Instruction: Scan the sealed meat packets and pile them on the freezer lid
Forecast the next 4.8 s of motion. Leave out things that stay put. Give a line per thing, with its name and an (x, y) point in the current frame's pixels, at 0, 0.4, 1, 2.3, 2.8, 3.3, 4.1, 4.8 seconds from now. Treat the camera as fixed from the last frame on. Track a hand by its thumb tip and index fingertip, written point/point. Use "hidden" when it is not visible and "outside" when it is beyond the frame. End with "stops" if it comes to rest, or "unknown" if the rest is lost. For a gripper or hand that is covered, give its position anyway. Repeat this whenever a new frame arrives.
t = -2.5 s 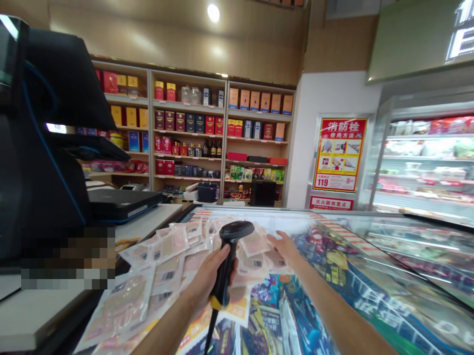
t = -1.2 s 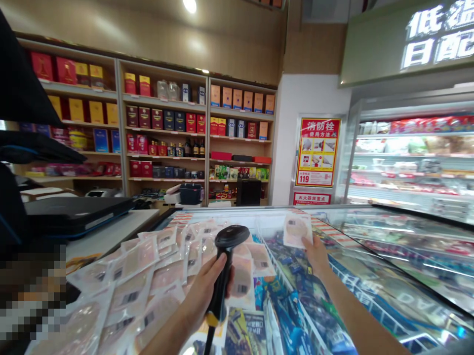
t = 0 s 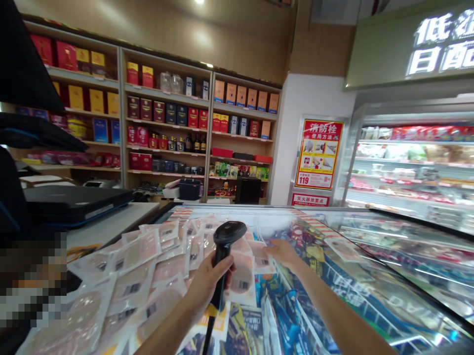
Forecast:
black handheld barcode scanner: (224, 252) (225, 253) (237, 261) (241, 265) (230, 256) (230, 254) (223, 254) (247, 268)
sealed pink meat packet: (268, 246) (272, 238) (287, 229) (281, 230) hidden hidden (324, 244) (324, 244)
left hand: (234, 256)/(232, 268) (232, 254)/(232, 268) (240, 259)/(240, 276) (243, 263)/(242, 281) (234, 252)/(232, 270) (233, 250)/(231, 270) (228, 248)/(227, 268) (250, 266)/(248, 288)

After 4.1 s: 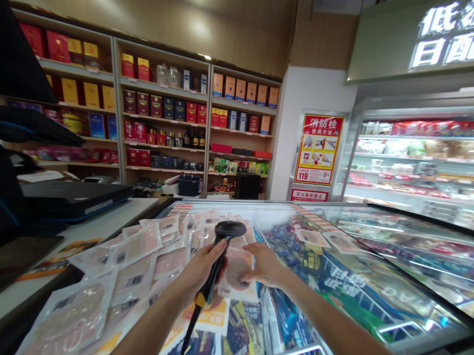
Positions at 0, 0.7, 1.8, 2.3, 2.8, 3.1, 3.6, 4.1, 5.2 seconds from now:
black handheld barcode scanner: (224, 247) (247, 260) (247, 264) (248, 263) (233, 251) (232, 250) (233, 251) (223, 247) (257, 248)
sealed pink meat packet: (238, 268) hidden (280, 233) (281, 230) (295, 237) (299, 239) (308, 241) stops
sealed pink meat packet: hidden hidden hidden hidden (248, 255) (248, 255) (248, 255) (242, 251) (290, 228)
left hand: (228, 241)/(228, 260) (250, 257)/(248, 278) (250, 259)/(247, 280) (248, 257)/(248, 278) (236, 246)/(233, 265) (237, 245)/(233, 265) (237, 247)/(233, 265) (229, 241)/(226, 261) (261, 241)/(261, 257)

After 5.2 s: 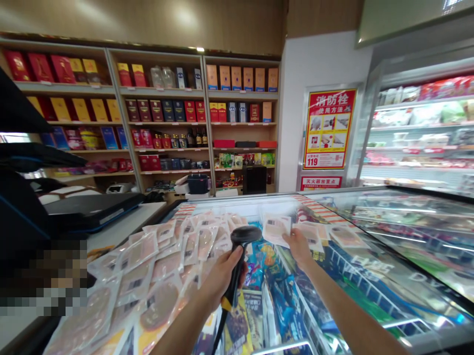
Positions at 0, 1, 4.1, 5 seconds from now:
black handheld barcode scanner: (240, 252) (220, 256) (181, 265) (180, 268)
sealed pink meat packet: (276, 230) (295, 235) hidden hidden
left hand: (243, 246)/(246, 261) (224, 252)/(225, 266) (185, 258)/(186, 274) (182, 261)/(186, 277)
right hand: (284, 235)/(285, 234) (305, 235)/(306, 232) (319, 235)/(321, 235) (289, 241)/(289, 237)

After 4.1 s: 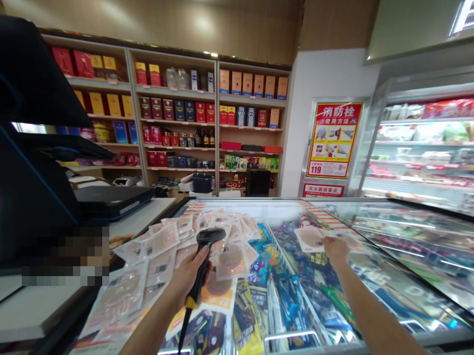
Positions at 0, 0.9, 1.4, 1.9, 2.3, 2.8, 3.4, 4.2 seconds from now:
black handheld barcode scanner: (206, 252) (204, 256) (200, 259) (204, 257) (234, 262) (239, 249) (236, 249) (215, 252)
sealed round meat slice packet: (232, 261) (232, 261) (229, 270) (256, 247) (275, 231) (274, 234) (279, 235) (334, 250)
left hand: (210, 246)/(209, 261) (207, 249)/(209, 264) (200, 248)/(203, 262) (208, 250)/(210, 264) (236, 259)/(235, 276) (241, 244)/(241, 259) (239, 245)/(239, 261) (218, 246)/(218, 261)
right hand: (324, 239)/(326, 239) (296, 242)/(295, 239) (238, 264)/(248, 264) unknown

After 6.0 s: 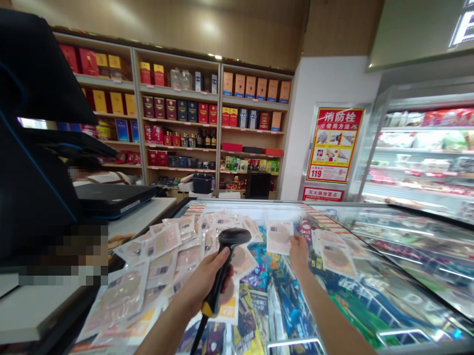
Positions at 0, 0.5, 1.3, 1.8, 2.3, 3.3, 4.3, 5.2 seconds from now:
sealed pink meat packet: (279, 238) (279, 238) (278, 239) (278, 239) (284, 239) (333, 244) stops
sealed round meat slice packet: (242, 259) (242, 259) (242, 259) (242, 259) (242, 259) (242, 259) hidden (275, 235)
right hand: (291, 237)/(291, 237) (291, 237)/(291, 237) (291, 238)/(291, 238) (290, 238)/(291, 238) (296, 239)/(294, 238) (326, 245)/(328, 241) unknown

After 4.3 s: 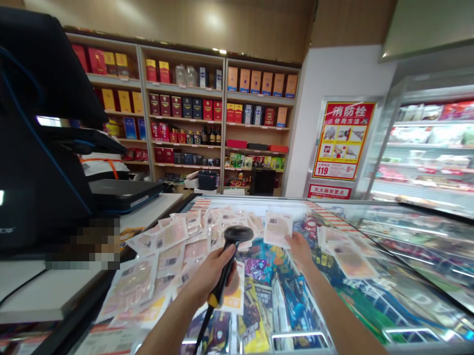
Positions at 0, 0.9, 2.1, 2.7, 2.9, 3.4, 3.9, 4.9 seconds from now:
black handheld barcode scanner: (233, 249) (240, 244) (229, 244) (197, 246) (192, 248) (229, 249) (240, 248) (226, 252)
sealed round meat slice packet: hidden (280, 231) (313, 236) stops
sealed pink meat packet: hidden hidden (246, 237) (239, 238) (239, 238) (267, 234) (273, 235) (324, 248)
left hand: (236, 245)/(234, 261) (243, 241)/(241, 254) (233, 239)/(232, 255) (200, 241)/(201, 253) (196, 241)/(198, 253) (232, 246)/(230, 262) (243, 245)/(240, 258) (230, 248)/(229, 265)

